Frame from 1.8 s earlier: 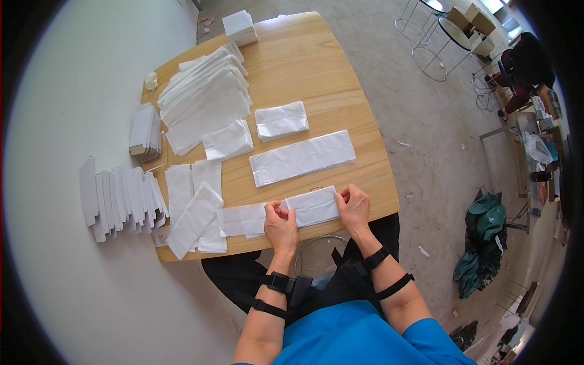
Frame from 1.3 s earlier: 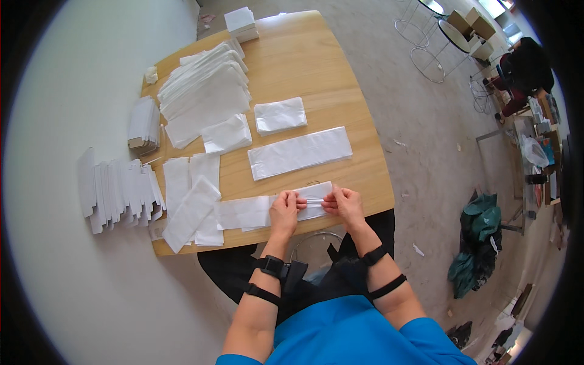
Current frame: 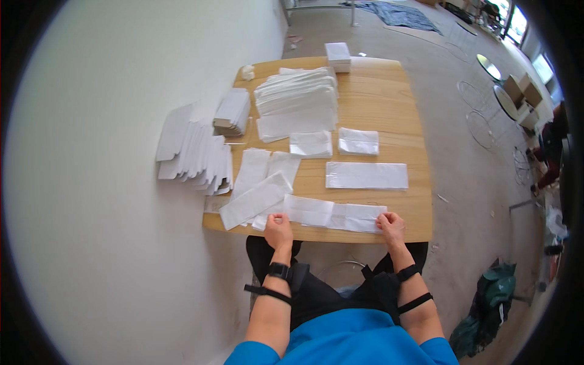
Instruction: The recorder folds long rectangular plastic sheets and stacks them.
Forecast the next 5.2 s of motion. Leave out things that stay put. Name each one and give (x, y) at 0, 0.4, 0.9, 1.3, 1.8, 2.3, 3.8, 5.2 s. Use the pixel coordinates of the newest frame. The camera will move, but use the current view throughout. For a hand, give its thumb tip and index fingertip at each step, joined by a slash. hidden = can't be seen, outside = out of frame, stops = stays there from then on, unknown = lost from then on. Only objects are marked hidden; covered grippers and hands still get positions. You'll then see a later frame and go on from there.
long white plastic sheet: (330, 215) (343, 215) (369, 218) (374, 220) (373, 220) (372, 220) (380, 216) (380, 219)
left hand: (285, 214)/(280, 219) (377, 238)/(372, 227) (347, 243)/(337, 214) (344, 243)/(338, 216) (342, 244)/(341, 218) (343, 244)/(343, 219) (333, 219)/(331, 220) (342, 222)/(343, 215)
right hand: (380, 214)/(379, 215) (373, 214)/(370, 218) (410, 218)/(407, 220) (417, 217)/(414, 221) (417, 219)/(416, 224) (417, 221)/(421, 222) (357, 209)/(354, 213) (399, 224)/(403, 219)

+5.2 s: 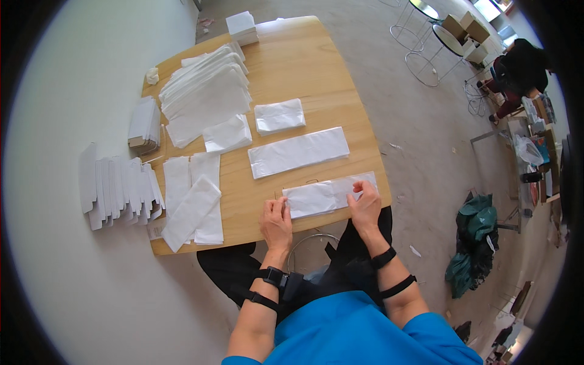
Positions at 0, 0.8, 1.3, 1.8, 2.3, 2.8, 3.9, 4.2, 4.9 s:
long white plastic sheet: (328, 194) (332, 194) (367, 184) stops
long white plastic sheet: (298, 151) (298, 151) (298, 151) (299, 153) (281, 167) (252, 263) (246, 274) (241, 287) (285, 204)
left hand: (287, 208)/(286, 200) (296, 221)/(293, 183) (261, 194)/(259, 187) (263, 168)/(257, 169) (247, 180)/(255, 177) (228, 270)/(234, 254) (221, 288)/(229, 272) (200, 303)/(210, 287) (240, 213)/(241, 216)
right hand: (353, 194)/(356, 188) (328, 213)/(321, 181) (284, 161)/(289, 154) (290, 158)/(292, 157) (326, 159)/(318, 157) (309, 227)/(295, 244) (309, 237)/(297, 242) (276, 259)/(266, 259) (330, 191)/(336, 189)

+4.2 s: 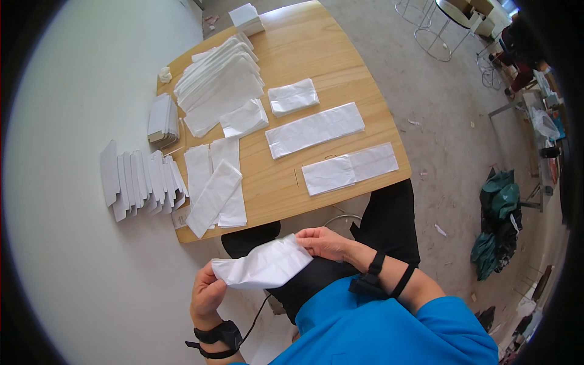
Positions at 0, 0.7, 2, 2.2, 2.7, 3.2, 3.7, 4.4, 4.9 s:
long white plastic sheet: (350, 169) (350, 169) (350, 169) (350, 169) (350, 169) (350, 169) (350, 169) (350, 169) (368, 164)
long white plastic sheet: (263, 265) (306, 181) (308, 179) (308, 180) (307, 178) (307, 179) (308, 178) (287, 185) (286, 181)
left hand: (222, 282)/(231, 266) (261, 195)/(263, 198) (339, 177)/(338, 175) (336, 178)/(335, 177) (338, 175)/(336, 178) (334, 173)/(333, 179) (335, 174)/(333, 180) (223, 204)/(221, 205) (344, 180)/(342, 173)
right hand: (299, 238)/(289, 239) (349, 167)/(356, 165) (347, 166)/(355, 166) (346, 178)/(352, 176) (340, 178)/(342, 180) (350, 177)/(354, 175) (358, 166)/(362, 161) (353, 166)/(351, 162) (387, 162)/(393, 162)

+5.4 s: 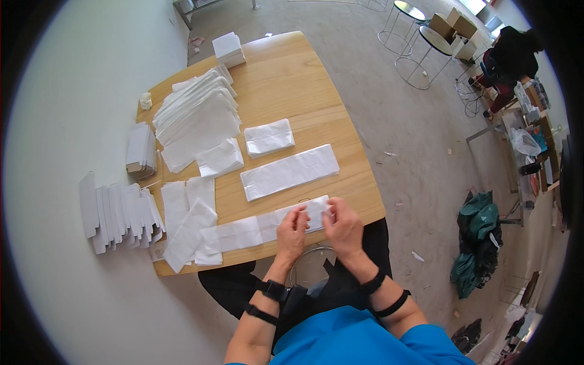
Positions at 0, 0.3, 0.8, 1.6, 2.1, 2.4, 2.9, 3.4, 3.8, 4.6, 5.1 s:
long white plastic sheet: (314, 212) (300, 215) (302, 217) (303, 218) (302, 216) (302, 216) hidden hidden hidden hidden hidden
long white plastic sheet: (254, 231) (254, 231) (254, 231) (254, 231) (254, 231) (240, 238) (259, 239) (307, 219) (310, 217) stops
left hand: (310, 217)/(302, 206) (289, 219)/(275, 209) (283, 219)/(269, 209) (283, 219)/(277, 216) (236, 236)/(230, 234) (214, 244)/(206, 249) (297, 240)/(293, 240) (293, 245)/(272, 219) (288, 247)/(278, 223) unknown
right hand: (325, 214)/(331, 203) (307, 224)/(311, 214) (325, 205)/(330, 206) (329, 200)/(332, 203) (340, 199)/(337, 201) (329, 228)/(327, 228) (289, 228)/(286, 219) (351, 197)/(349, 196) (355, 196)/(353, 196) (362, 190)/(370, 185) (295, 215)/(293, 212)

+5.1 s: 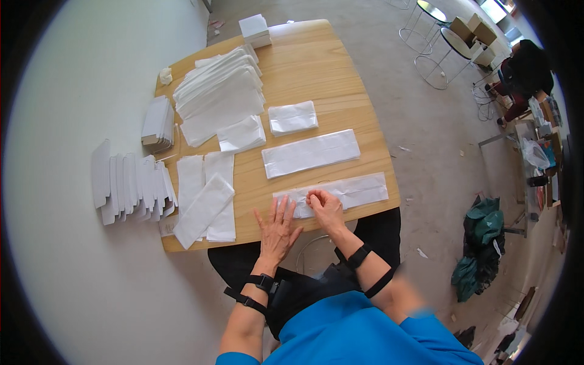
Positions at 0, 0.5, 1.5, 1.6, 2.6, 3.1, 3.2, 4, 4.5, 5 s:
long white plastic sheet: (331, 194) (329, 197) (339, 195) (340, 194) (339, 193) (339, 194) (373, 186) stops
long white plastic sheet: (311, 153) (311, 153) (311, 153) (311, 153) (311, 153) (311, 153) (311, 153) (312, 150) (293, 198) (299, 202)
left hand: (300, 229)/(295, 205) (293, 211)/(288, 210) (296, 206)/(294, 202) (297, 206)/(295, 201) (308, 198)/(308, 194) (304, 193)/(306, 190) (289, 190)/(293, 187) (279, 155)/(273, 155) (249, 205)/(252, 202) (255, 208)/(256, 212)
right hand: (311, 196)/(309, 194) (310, 198)/(310, 195) (333, 192)/(337, 199) (334, 193)/(338, 199) (364, 184)/(362, 184) (326, 185)/(326, 184) (310, 173)/(312, 171) (293, 164)/(298, 175) (342, 188)/(339, 186) (335, 192)/(344, 189)

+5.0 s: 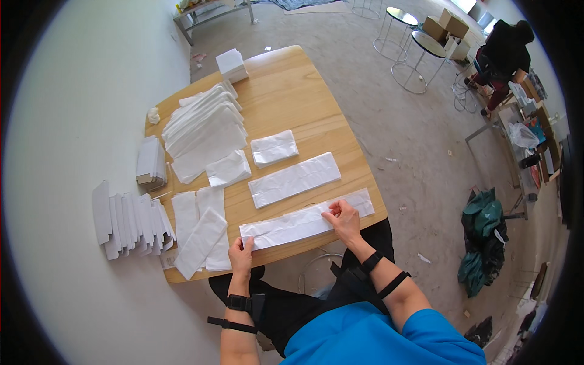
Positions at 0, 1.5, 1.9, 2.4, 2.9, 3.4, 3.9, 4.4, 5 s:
left hand: (250, 236)/(251, 239) (320, 217)/(318, 220) (321, 217)/(319, 220) (318, 215)/(317, 220) (318, 214)/(316, 220) (319, 218)/(315, 222) (319, 218)/(317, 222) (319, 218)/(317, 224) (313, 216)/(313, 222)
right hand: (324, 213)/(332, 209) (324, 220)/(327, 220) (323, 220)/(326, 221) (322, 220)/(325, 222) (325, 227)/(330, 226) (324, 225)/(327, 225) (325, 224)/(329, 226) (327, 218)/(330, 219) (331, 217)/(337, 212)

